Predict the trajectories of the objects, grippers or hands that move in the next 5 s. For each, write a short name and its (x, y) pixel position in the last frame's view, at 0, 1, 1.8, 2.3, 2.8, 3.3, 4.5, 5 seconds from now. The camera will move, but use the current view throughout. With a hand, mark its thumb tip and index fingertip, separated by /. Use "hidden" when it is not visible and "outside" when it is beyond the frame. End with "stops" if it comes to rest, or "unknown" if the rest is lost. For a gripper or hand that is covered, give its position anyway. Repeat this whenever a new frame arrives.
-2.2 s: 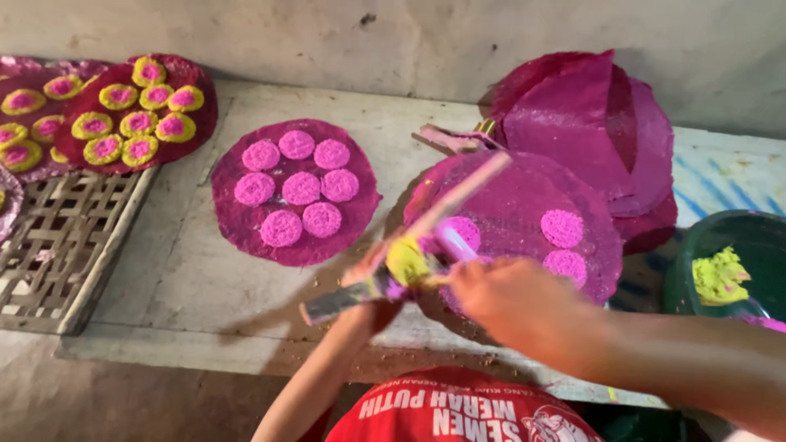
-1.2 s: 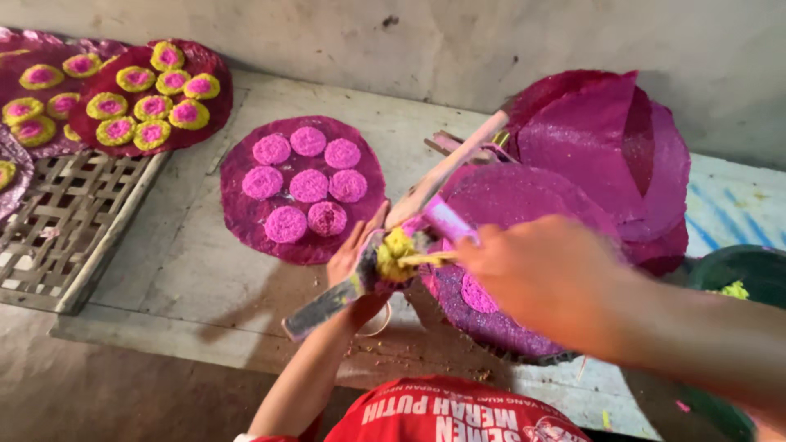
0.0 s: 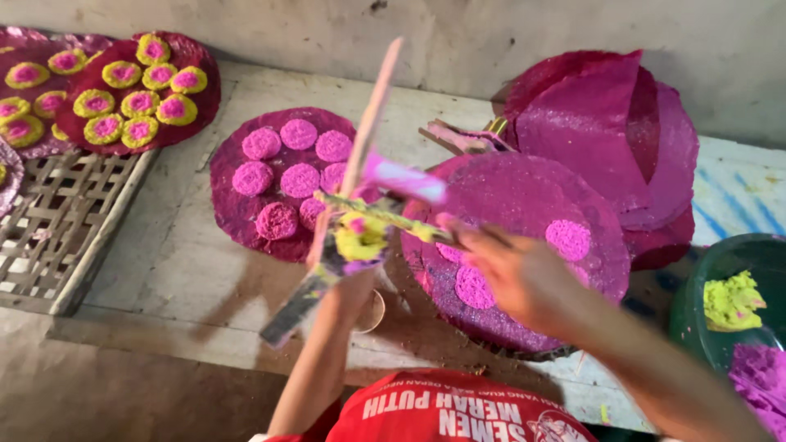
wooden dough press with brass tube: (354, 227) (436, 220) (468, 282) (733, 414) (554, 435) (449, 341) (734, 280) (597, 298)
short spatula with yellow dough on its tip: (411, 225) (482, 260) (756, 339) (767, 342) (782, 346) stops
white ring mold: (367, 311) (367, 311) (367, 311) (367, 311) (367, 311) hidden (523, 259) (522, 262)
small lump of yellow-orange dough: (359, 237) (448, 254) hidden hidden hidden hidden hidden hidden
left hand: (366, 222)/(349, 198) (418, 225)/(400, 180) (483, 322)/(473, 294) outside/(660, 416) (531, 440)/(525, 403) (420, 365)/(425, 340) (515, 248)/(503, 231) (512, 217)/(567, 185)
right hand: (474, 269)/(453, 226) (511, 302)/(494, 287) (759, 357)/(760, 357) outside outside (517, 401)/(473, 310) (720, 337)/(666, 296) (714, 371)/(650, 372)

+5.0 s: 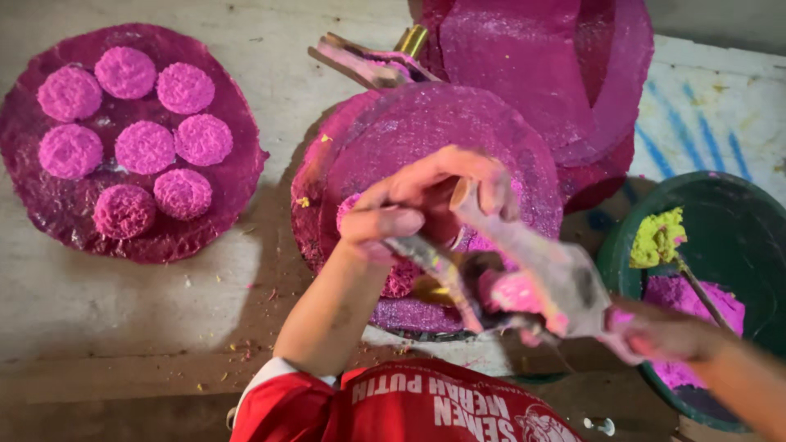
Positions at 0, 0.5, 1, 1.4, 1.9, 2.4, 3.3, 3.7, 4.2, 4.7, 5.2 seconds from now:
wooden dough press with brass tube: (516, 282) (499, 218) (489, 220) (480, 204) (500, 195) (512, 187) (504, 172) (483, 170) (492, 203) (551, 236) outside
left hand: (399, 225)/(482, 176) (383, 129)/(408, 120) (370, 131)/(399, 129) (376, 98)/(401, 107) (379, 79)/(431, 92) (409, 66)/(454, 90) (432, 70)/(458, 91) (438, 56)/(438, 94) (431, 180)/(418, 151) (454, 258)/(453, 207) outside/(438, 410)
right hand: (622, 331)/(561, 319) (580, 224)/(542, 245) (553, 231)/(518, 254) (538, 228)/(531, 261) (568, 212)/(533, 243) (577, 191)/(536, 234) (551, 188)/(527, 216) (515, 198)/(509, 200) (507, 253)/(488, 232) (568, 276)/(515, 293) outside/(490, 425)

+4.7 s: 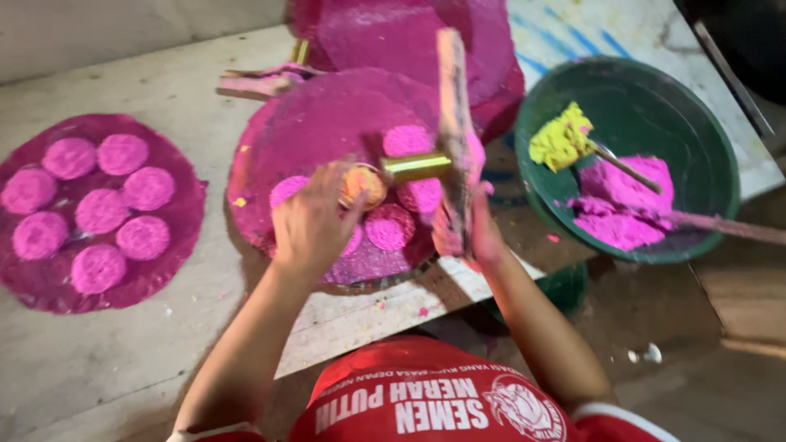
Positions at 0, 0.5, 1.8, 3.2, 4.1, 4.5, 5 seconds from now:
wooden dough press with brass tube: (454, 160) (388, 374) (346, 281) (184, 285) (202, 285) (184, 300) (272, 274)
white ring mold: (362, 187) (356, 197) (356, 197) (372, 189) (356, 138) stops
small lump of yellow-orange dough: (362, 187) (362, 187) (362, 187) (362, 187) (374, 193) (435, 137) (649, 108)
left hand: (368, 200)/(349, 159) (395, 355)/(402, 329) (338, 333)/(354, 298) (233, 310)/(220, 298) (244, 310)/(232, 302) (219, 317)/(212, 308) (313, 286)/(309, 276)
right hand: (482, 186)/(451, 221) (443, 372)/(430, 310) (401, 270)/(392, 260) (377, 215)/(365, 151) (379, 205)/(386, 180) (457, 144)/(459, 101) (648, 132)/(664, 107)

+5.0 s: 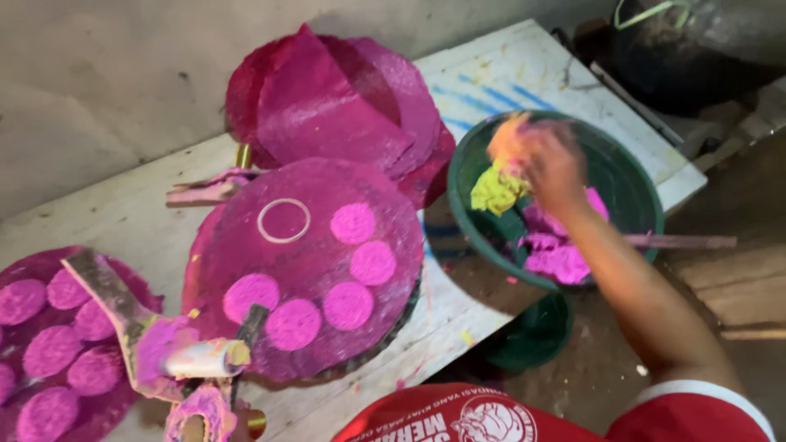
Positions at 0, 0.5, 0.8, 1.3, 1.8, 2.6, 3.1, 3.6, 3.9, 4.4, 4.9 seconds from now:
wooden dough press with brass tube: (190, 378) (381, 305) (469, 282) (463, 271) (226, 388) (219, 378) (267, 352) (242, 359) (249, 356) (246, 339) (244, 377)
short spatula with yellow dough on its tip: hidden hidden hidden (554, 205) (533, 198) (533, 198) (533, 198) (533, 198) (533, 198) (533, 198) hidden
thin bamboo skewer: hidden hidden hidden hidden hidden hidden (345, 330) (355, 315) (366, 311) (394, 291) (287, 406)
small lump of yellow-orange dough: (511, 141) hidden hidden hidden (474, 188) stops
left hand: (240, 380)/(235, 370) (390, 306)/(378, 293) (447, 269)/(421, 242) (450, 271)/(426, 247) (286, 379)/(288, 376) (262, 384)/(257, 375) (294, 390)/(290, 368) (273, 382)/(270, 361) (280, 381)/(279, 359) (274, 360)/(260, 345) (242, 374)/(199, 357)
right hand: (522, 160)/(527, 136) (491, 190)/(474, 178) (555, 206)/(535, 181) (566, 228)/(551, 200) (499, 284)/(474, 265) (402, 299)/(398, 294) (373, 301)/(366, 295) (394, 293)/(384, 299) (400, 292)/(393, 296) (444, 258)/(433, 261) (314, 414)/(295, 391)

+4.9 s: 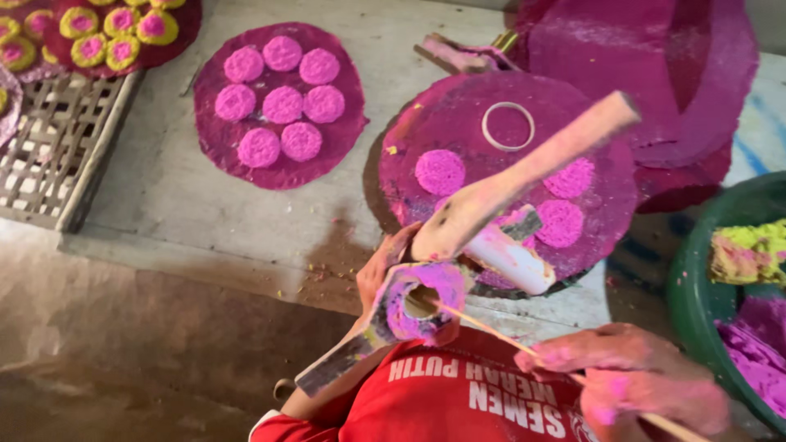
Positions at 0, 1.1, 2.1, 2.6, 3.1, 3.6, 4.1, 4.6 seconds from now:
wooden dough press with brass tube: (436, 270) (439, 273) (442, 272) (440, 271) (441, 270) (440, 270) (397, 217) (413, 221)
thin bamboo skewer: (547, 361) (460, 319) (440, 306) (436, 305) (445, 301) (446, 305) (573, 282) (576, 279)
left hand: (434, 265)/(416, 227) (411, 250)/(415, 227) (426, 257)/(417, 227) (412, 248)/(414, 224) (408, 248)/(415, 225) (417, 252)/(411, 225) (419, 254)/(416, 233) (440, 264)/(439, 224)
right hand: (569, 390)/(577, 361) (468, 343)/(473, 335) (452, 343)/(464, 352) (453, 341)/(465, 355) (460, 343)/(477, 343) (475, 346)/(480, 342) (625, 309)/(659, 297) (613, 298)/(644, 287)

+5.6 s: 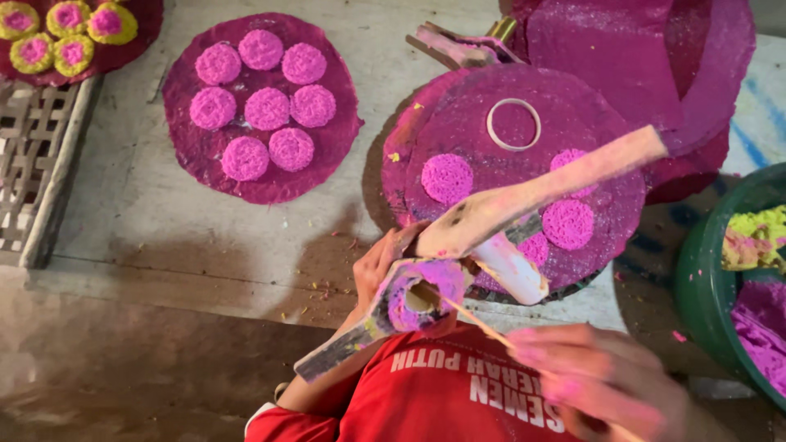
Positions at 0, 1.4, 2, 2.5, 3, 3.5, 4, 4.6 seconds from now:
thin bamboo skewer: (522, 351) (440, 323) (439, 319) (481, 349) (491, 350) (489, 345) (487, 346) (474, 345)
right hand: (558, 385)/(579, 371) (459, 369)/(467, 370) (462, 373)/(465, 367) (463, 340)/(480, 336) (472, 335)/(489, 331) (470, 331)/(483, 326) (465, 331)/(480, 325) (465, 337)/(475, 333)

